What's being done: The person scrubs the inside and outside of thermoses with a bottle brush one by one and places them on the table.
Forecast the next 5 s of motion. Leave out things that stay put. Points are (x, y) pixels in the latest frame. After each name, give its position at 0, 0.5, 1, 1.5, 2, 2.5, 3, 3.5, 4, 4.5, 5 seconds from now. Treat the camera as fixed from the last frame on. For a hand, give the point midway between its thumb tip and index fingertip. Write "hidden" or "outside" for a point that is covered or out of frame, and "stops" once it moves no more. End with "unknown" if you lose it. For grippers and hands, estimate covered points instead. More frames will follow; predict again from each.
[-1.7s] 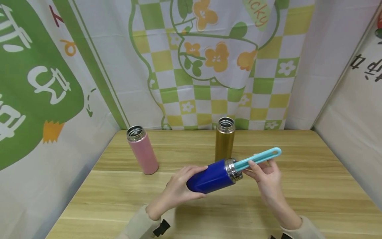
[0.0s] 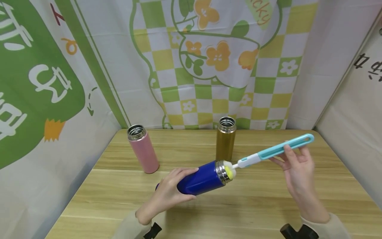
yellow sponge bottle brush with teal handle: (249, 161) (240, 163) (232, 168) (234, 167) (243, 163) (251, 163) (244, 163) (230, 169) (230, 170) (233, 168) (240, 166)
right hand: (279, 144) (266, 149) (247, 161) (258, 155) (273, 147) (279, 145) (273, 148) (253, 159) (245, 162) (258, 156) (269, 149)

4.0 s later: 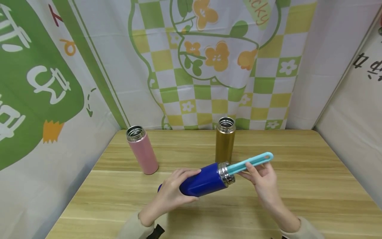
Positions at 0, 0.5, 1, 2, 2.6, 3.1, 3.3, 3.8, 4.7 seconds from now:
blue thermos: (196, 183) (196, 183) (194, 184) (192, 187) (190, 188) (190, 188) (190, 188) (182, 188) hidden
yellow sponge bottle brush with teal handle: (230, 170) (233, 169) (239, 167) (252, 164) (259, 163) (263, 162) (265, 162) (293, 154) (276, 152)
left hand: (194, 183) (194, 184) (192, 185) (190, 188) (189, 189) unknown
right hand: (244, 162) (257, 157) (268, 150) (282, 148) (288, 146) (293, 146) (295, 145) (324, 142) (303, 139)

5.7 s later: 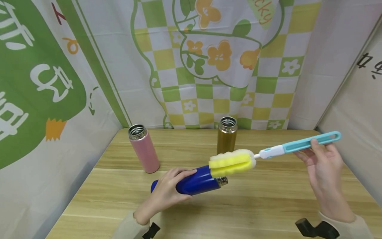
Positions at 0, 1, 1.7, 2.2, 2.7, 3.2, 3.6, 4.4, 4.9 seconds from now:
blue thermos: (190, 183) (189, 181) (192, 184) (199, 185) (201, 183) (202, 175) (201, 170) (201, 180) (199, 180)
yellow sponge bottle brush with teal handle: (273, 151) (277, 157) (275, 152) (265, 135) (257, 129) (247, 145) (238, 163) (251, 134) (254, 126)
left hand: (190, 183) (185, 179) (185, 173) (190, 170) (190, 167) (189, 160) (188, 155) (189, 162) (190, 165)
right hand: (304, 140) (302, 143) (300, 133) (289, 114) (281, 106) (263, 116) (247, 128) (271, 109) (280, 105)

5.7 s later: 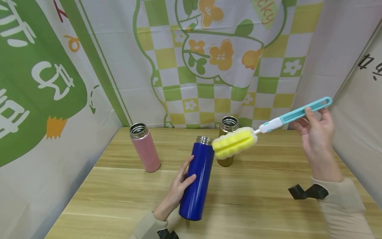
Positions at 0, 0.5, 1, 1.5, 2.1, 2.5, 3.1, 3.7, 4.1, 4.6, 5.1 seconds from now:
yellow sponge bottle brush with teal handle: (272, 125) (268, 127) (263, 126) (256, 133) (241, 165) (244, 155) (253, 135) (261, 125) (270, 127) (271, 131) (269, 131)
right hand: (300, 107) (296, 109) (291, 107) (279, 111) (251, 130) (257, 124) (276, 111) (290, 107) (299, 110) (300, 113) (297, 112)

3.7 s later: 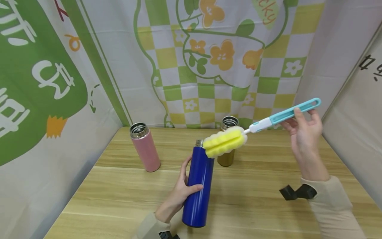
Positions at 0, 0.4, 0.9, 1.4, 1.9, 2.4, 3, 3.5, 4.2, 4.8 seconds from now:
blue thermos: (199, 184) (198, 183) (196, 181) (198, 181) (202, 182) (200, 178) (200, 175) (202, 181) (201, 185) (198, 182)
yellow sponge bottle brush with teal handle: (261, 125) (270, 127) (272, 131) (269, 132) (263, 128) (255, 146) (245, 170) (251, 149) (259, 133) (269, 130)
right hand: (290, 108) (300, 111) (301, 113) (298, 113) (291, 109) (276, 122) (256, 137) (269, 122) (285, 114) (297, 116)

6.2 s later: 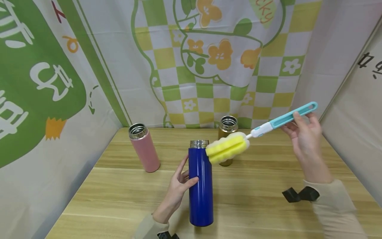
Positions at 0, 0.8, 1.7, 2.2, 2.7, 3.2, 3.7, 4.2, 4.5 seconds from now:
blue thermos: (201, 183) (197, 176) (199, 181) (199, 183) (197, 181) (186, 167) (177, 155) (176, 153) (177, 151)
yellow sponge bottle brush with teal handle: (262, 130) (249, 156) (249, 149) (257, 135) (263, 131) (264, 140) (261, 150) (255, 152) (250, 152)
left hand: (188, 164) (184, 159) (186, 162) (186, 164) (183, 163) (169, 153) (158, 146) stops
right hand: (289, 112) (265, 128) (266, 120) (280, 113) (290, 113) (289, 120) (284, 126) (276, 129) (270, 131)

